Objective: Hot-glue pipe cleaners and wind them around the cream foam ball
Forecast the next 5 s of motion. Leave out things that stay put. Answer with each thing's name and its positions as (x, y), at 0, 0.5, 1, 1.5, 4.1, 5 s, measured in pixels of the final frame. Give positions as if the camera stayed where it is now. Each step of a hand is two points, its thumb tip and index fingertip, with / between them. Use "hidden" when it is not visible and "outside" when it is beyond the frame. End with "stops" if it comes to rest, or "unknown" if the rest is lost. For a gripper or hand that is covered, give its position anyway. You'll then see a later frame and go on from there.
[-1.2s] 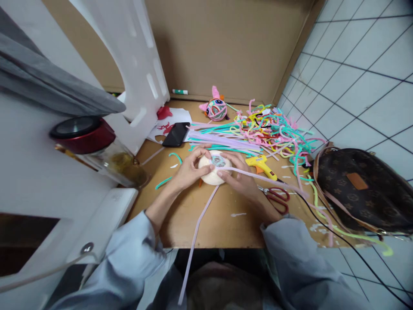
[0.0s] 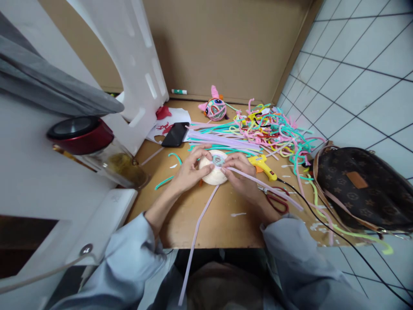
lilac pipe cleaner: (259, 183) (259, 182) (259, 182) (261, 181) (205, 171) (192, 145)
yellow hot glue gun: (261, 164) (261, 164) (261, 164) (261, 164) (240, 135) (231, 140)
left hand: (213, 167)/(210, 162) (215, 165)/(210, 163) (215, 165)/(212, 165) (220, 177)/(215, 163) (215, 169)/(204, 154) (215, 166)/(203, 152)
right hand: (222, 168)/(222, 170) (222, 167)/(221, 170) (222, 166)/(222, 170) (222, 166)/(223, 169) (243, 144)/(248, 135) (235, 150)/(238, 143)

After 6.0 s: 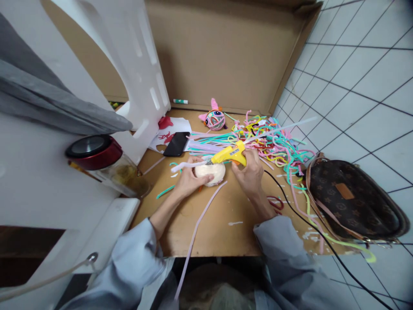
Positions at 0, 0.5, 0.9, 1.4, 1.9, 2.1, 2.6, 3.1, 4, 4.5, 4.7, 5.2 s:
cream foam ball: (210, 172) (211, 174) (211, 174) (211, 174) (211, 174) (211, 174) (211, 174) (211, 174) (210, 173) (209, 175) (203, 177) (210, 176)
lilac pipe cleaner: (188, 165) (186, 167) (185, 169) (185, 171) (185, 173) (185, 173) (185, 173) (181, 169) (173, 161) (180, 168) (185, 175) (244, 153)
yellow hot glue gun: (230, 153) (231, 153) (232, 154) (232, 153) (231, 154) (232, 154) (230, 154) (231, 154) (253, 169) (262, 177) stops
right hand: (234, 162)/(237, 155) (235, 162)/(237, 155) (236, 162)/(238, 155) (236, 162)/(238, 156) (235, 162)/(237, 156) (236, 162)/(237, 156) (235, 163)/(236, 157) (237, 162)/(237, 157) (253, 175)/(255, 172) (230, 178)/(227, 163) (202, 173)/(200, 172) (222, 166)/(221, 167)

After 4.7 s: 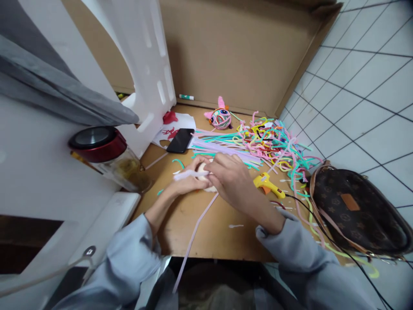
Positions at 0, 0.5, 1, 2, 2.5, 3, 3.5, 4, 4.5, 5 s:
cream foam ball: (206, 177) (214, 177) stops
lilac pipe cleaner: (190, 174) (250, 156) (248, 154) (243, 158) stops
left hand: (211, 184)/(209, 166) (212, 186)/(210, 167) (212, 188)/(211, 168) (211, 187)/(212, 168) (212, 187)/(213, 170) (213, 187)/(212, 170) (213, 186)/(213, 171) (214, 185)/(213, 172) (213, 185)/(214, 173) (215, 182)/(213, 176)
right hand: (207, 174)/(204, 172) (227, 167)/(225, 169) (226, 171)/(223, 173) (224, 175)/(220, 178) stops

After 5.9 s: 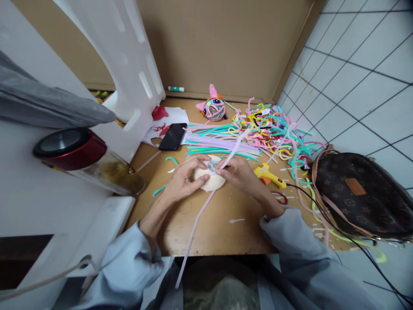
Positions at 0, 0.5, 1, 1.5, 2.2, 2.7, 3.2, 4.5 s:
left hand: (208, 175)/(205, 172) (211, 174)/(205, 173) (211, 173)/(204, 172) (211, 173)/(204, 173) (205, 170)/(204, 173) (207, 174)/(204, 172) (206, 172)/(204, 173) (214, 185)/(206, 173)

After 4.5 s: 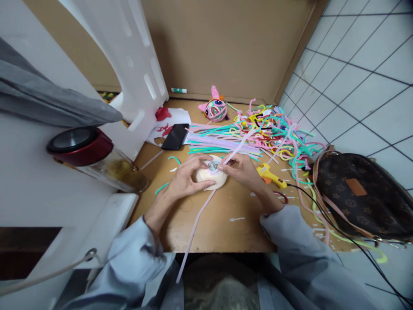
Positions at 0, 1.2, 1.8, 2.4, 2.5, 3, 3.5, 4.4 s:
lilac pipe cleaner: (238, 147) (237, 148) (237, 148) (237, 145) (237, 145) (239, 157) (226, 153) (230, 149)
yellow hot glue gun: (268, 175) (268, 175) (268, 175) (268, 175) (268, 175) (268, 175) (268, 175) (253, 156)
left hand: (215, 183)/(208, 172) (213, 176)/(207, 172) (211, 172)/(205, 171) (215, 180)/(206, 169) (215, 181)/(206, 169) (215, 180)/(205, 169) stops
right hand: (217, 168)/(219, 168) (217, 167)/(218, 168) (215, 168)/(218, 169) (216, 164)/(220, 166) (216, 165)/(220, 167) (219, 171)/(220, 170) (231, 178)/(228, 180) (254, 163)/(262, 156)

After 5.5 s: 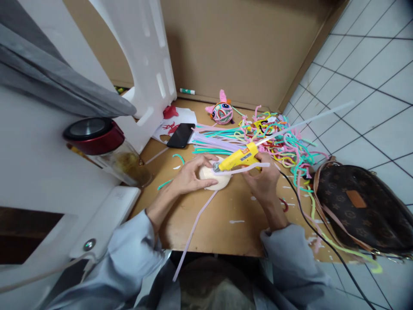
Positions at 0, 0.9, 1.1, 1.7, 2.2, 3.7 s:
yellow hot glue gun: (240, 158) (241, 158) (241, 158) (245, 158) (241, 158) (258, 178)
right hand: (244, 165)/(248, 157) (247, 164)/(249, 159) (248, 164)/(249, 159) (250, 164)/(252, 159) (246, 165)/(248, 159) (248, 180)/(253, 173)

